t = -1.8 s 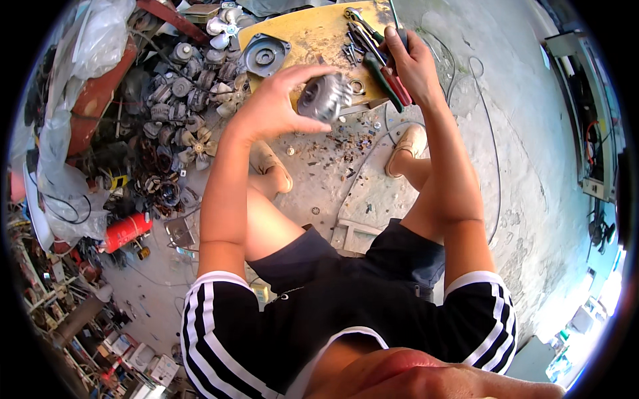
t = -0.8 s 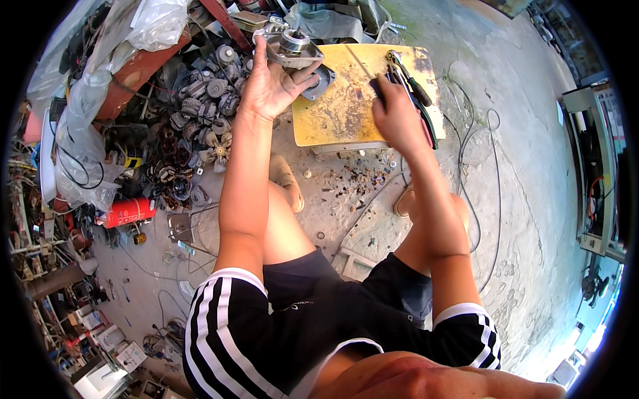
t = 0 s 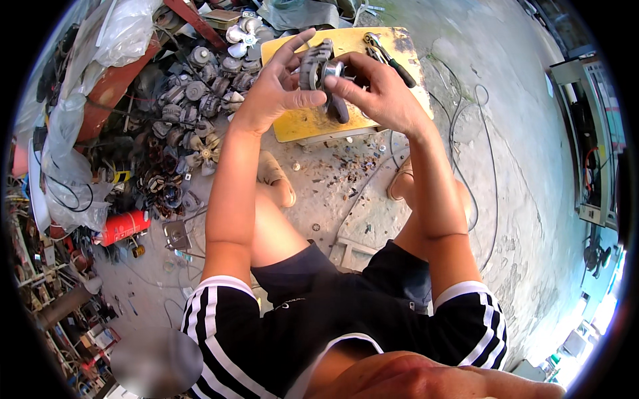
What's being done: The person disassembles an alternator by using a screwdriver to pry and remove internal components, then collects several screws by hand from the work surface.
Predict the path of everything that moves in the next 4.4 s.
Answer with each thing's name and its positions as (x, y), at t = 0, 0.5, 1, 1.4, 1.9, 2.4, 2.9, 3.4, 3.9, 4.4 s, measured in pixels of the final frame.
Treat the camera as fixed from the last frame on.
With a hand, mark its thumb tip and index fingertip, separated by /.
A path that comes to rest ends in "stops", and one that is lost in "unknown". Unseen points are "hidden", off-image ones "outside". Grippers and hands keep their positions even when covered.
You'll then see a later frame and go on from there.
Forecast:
finned silver metal housing cover: (316, 72) (349, 156) (348, 256) (336, 283) (335, 295) (352, 324) (362, 353) (369, 384) (384, 391) (209, 185)
cylindrical metal rotor with shaft: (333, 72) (371, 177) (369, 274) (358, 296) (355, 306) (377, 341) hidden hidden hidden (461, 269)
left hand: (327, 101)/(313, 34) (357, 206)/(368, 128) (357, 282)/(361, 224) (351, 298)/(356, 252) (349, 300)/(357, 277) (355, 319)/(385, 319) (362, 342)/(389, 356) (369, 366)/outside (381, 372)/outside (246, 199)/(187, 150)
right hand: (330, 85)/(336, 72) (354, 183)/(357, 161) (349, 265)/(351, 251) (335, 289)/(342, 269) (336, 297)/(343, 271) (357, 327)/(356, 300) (368, 341)/(365, 323) (376, 373)/(385, 352) (388, 366)/(414, 344) (468, 208)/(464, 219)

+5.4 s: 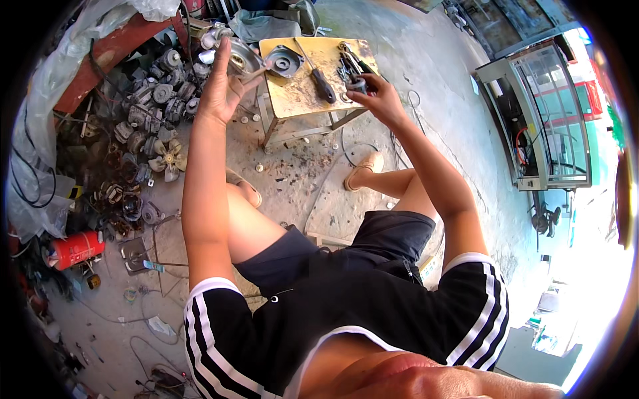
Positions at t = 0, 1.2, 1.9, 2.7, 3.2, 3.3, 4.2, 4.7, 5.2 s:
finned silver metal housing cover: (241, 60) (246, 49) (267, 44) (297, 44) (303, 45) (303, 44) (303, 43) (297, 48) (273, 43)
long screwdriver with dark handle: (318, 77) (317, 75) (338, 68) (351, 81) (348, 84) (346, 85) (335, 89) (330, 94) (339, 81)
cylindrical metal rotor with shaft: (357, 86) (286, 58) hidden hidden hidden hidden hidden hidden hidden
metal retaining ring: hidden (246, 50) (266, 44) (295, 43) (300, 45) (300, 44) (299, 43) (285, 43) (272, 44)
left hand: (220, 42)/(246, 45) (216, 36)/(252, 35) (241, 25)/(271, 24) (279, 22)/(302, 24) (284, 26)/(310, 33) (281, 25)/(309, 30) (288, 21)/(307, 21) (288, 30)/(294, 29) (248, 24)/(278, 23)
right hand: (347, 94)/(356, 79) (317, 89)/(334, 86) (346, 77)/(341, 69) (363, 87)/(352, 83) (357, 91)/(348, 88) (353, 93)/(346, 88) (340, 92)/(327, 104) (327, 102)/(329, 103) (340, 90)/(338, 87)

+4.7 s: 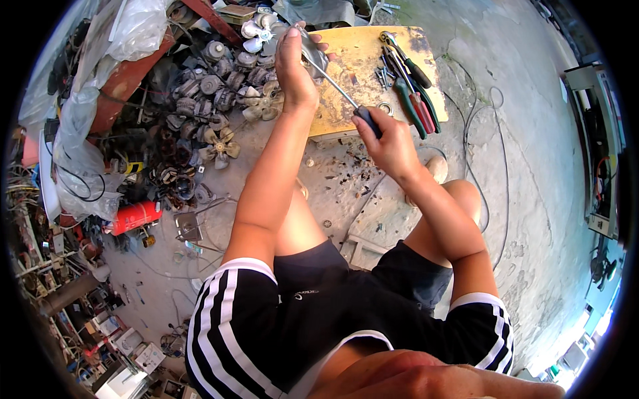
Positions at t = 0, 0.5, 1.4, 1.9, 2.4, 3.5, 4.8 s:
finned silver metal housing cover: (310, 52) (279, 50) (300, 50) (308, 51) (314, 53) (316, 55) (343, 66)
long screwdriver with dark handle: (359, 110) (366, 96) (364, 101) (352, 112) (353, 114) (355, 108) (428, 113)
metal retaining ring: (291, 51) (278, 51) (296, 50) (300, 53) (308, 56) (312, 54) (414, 99)
left hand: (290, 33)/(306, 26) (242, 33)/(281, 23) (261, 29)/(306, 16) (279, 33)/(313, 17) (297, 35)/(315, 20) (281, 33)/(314, 25) (321, 29)/(355, 41)
right hand: (355, 121)/(361, 119) (367, 108)/(369, 101) (367, 113)/(367, 101) (350, 122)/(359, 128) (357, 116)/(348, 136) (355, 123)/(352, 96) (426, 121)/(427, 106)

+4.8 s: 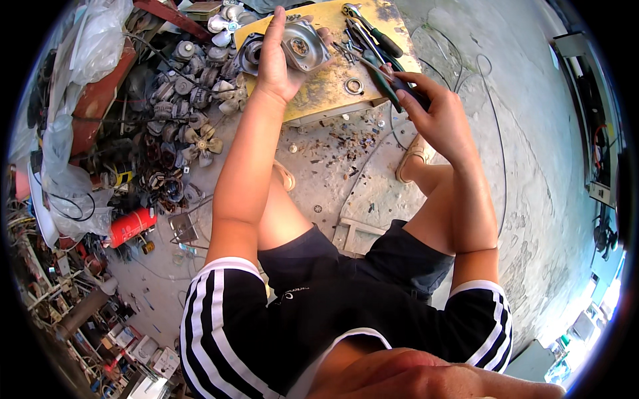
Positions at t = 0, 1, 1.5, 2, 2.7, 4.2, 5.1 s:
finned silver metal housing cover: (303, 46) (311, 50) (288, 48) (246, 43) (249, 41) (308, 61) (303, 62)
long screwdriver with dark handle: (401, 84) (426, 89) (423, 48) (358, 66) (341, 73) (406, 83) (392, 82)
metal retaining ring: (385, 71) (361, 71) (348, 71) stops
toothed metal spring washer: (299, 46) (307, 52) (280, 50) (228, 48) (236, 43) (303, 61) (300, 63)
left hand: (272, 12)/(314, 19) (281, 10)/(322, 19) (243, 16)/(306, 16) (183, 37)/(252, 7) (195, 36)/(240, 8) (274, 17)/(331, 32) (260, 10)/(325, 15)
right hand: (400, 93)/(400, 76) (435, 100)/(429, 85) (444, 65)/(434, 48) (374, 76)/(369, 65) (363, 76)/(351, 74) (419, 88)/(417, 83) (410, 91)/(406, 79)

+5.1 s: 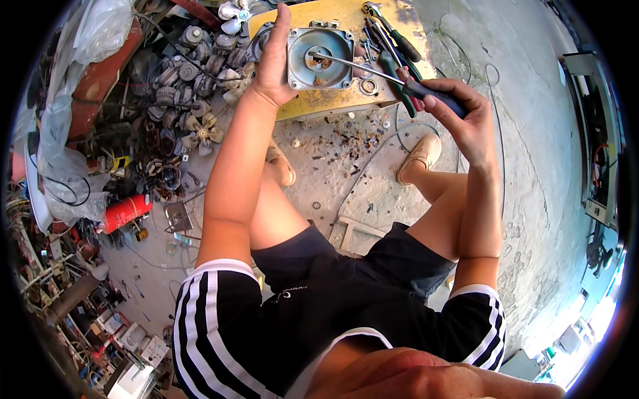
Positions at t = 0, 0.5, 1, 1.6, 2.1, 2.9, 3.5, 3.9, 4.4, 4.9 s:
finned silver metal housing cover: (319, 57) (315, 58) (310, 51) (309, 54) (307, 51) (300, 49) (298, 48) (297, 49) (293, 45) (295, 43)
long screwdriver with dark handle: (409, 87) (410, 76) (408, 83) (399, 86) (398, 82) (397, 81) (401, 78) (384, 87) (381, 88) (388, 81)
toothed metal spring washer: (318, 58) (314, 58) (321, 69) hidden hidden (331, 71) stops
left hand: outside/(346, 11) (272, 1)/(336, 9) (264, 11)/(318, 18) (263, 8)/(321, 9) (261, 9)/(325, 11) (249, 12)/(306, 10) (245, 15)/(302, 15) (244, 17)/(300, 19) (241, 16)/(300, 12) (238, 16)/(300, 8)
right hand: (427, 98)/(423, 85) (448, 82)/(433, 71) (440, 92)/(435, 81) (424, 104)/(424, 85) (425, 100)/(424, 82) (424, 100)/(422, 84) (425, 98)/(426, 80) (409, 112)/(411, 94) (403, 113)/(408, 94) (412, 107)/(415, 89)

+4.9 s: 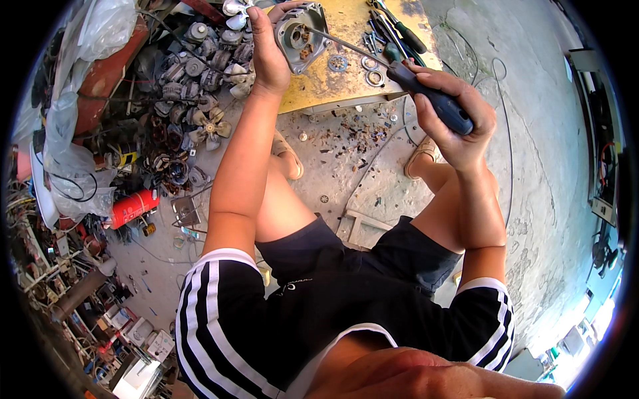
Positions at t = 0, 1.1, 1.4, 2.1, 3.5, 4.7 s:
finned silver metal housing cover: (301, 36) (297, 37) (298, 37) (295, 38) (305, 69) (316, 99)
long screwdriver with dark handle: (393, 71) (391, 77) (387, 76) (386, 76) (441, 64) (443, 121)
left hand: (243, 10)/(304, 1) (229, 13)/(295, 2) (231, 11)/(297, 0) (233, 23)/(297, 7) (245, 47)/(306, 30) (258, 87)/(308, 58)
right hand: (418, 97)/(421, 79) (420, 99)/(420, 80) (414, 99)/(417, 79) (412, 101)/(417, 81) (480, 84)/(468, 69) (477, 116)/(461, 110)

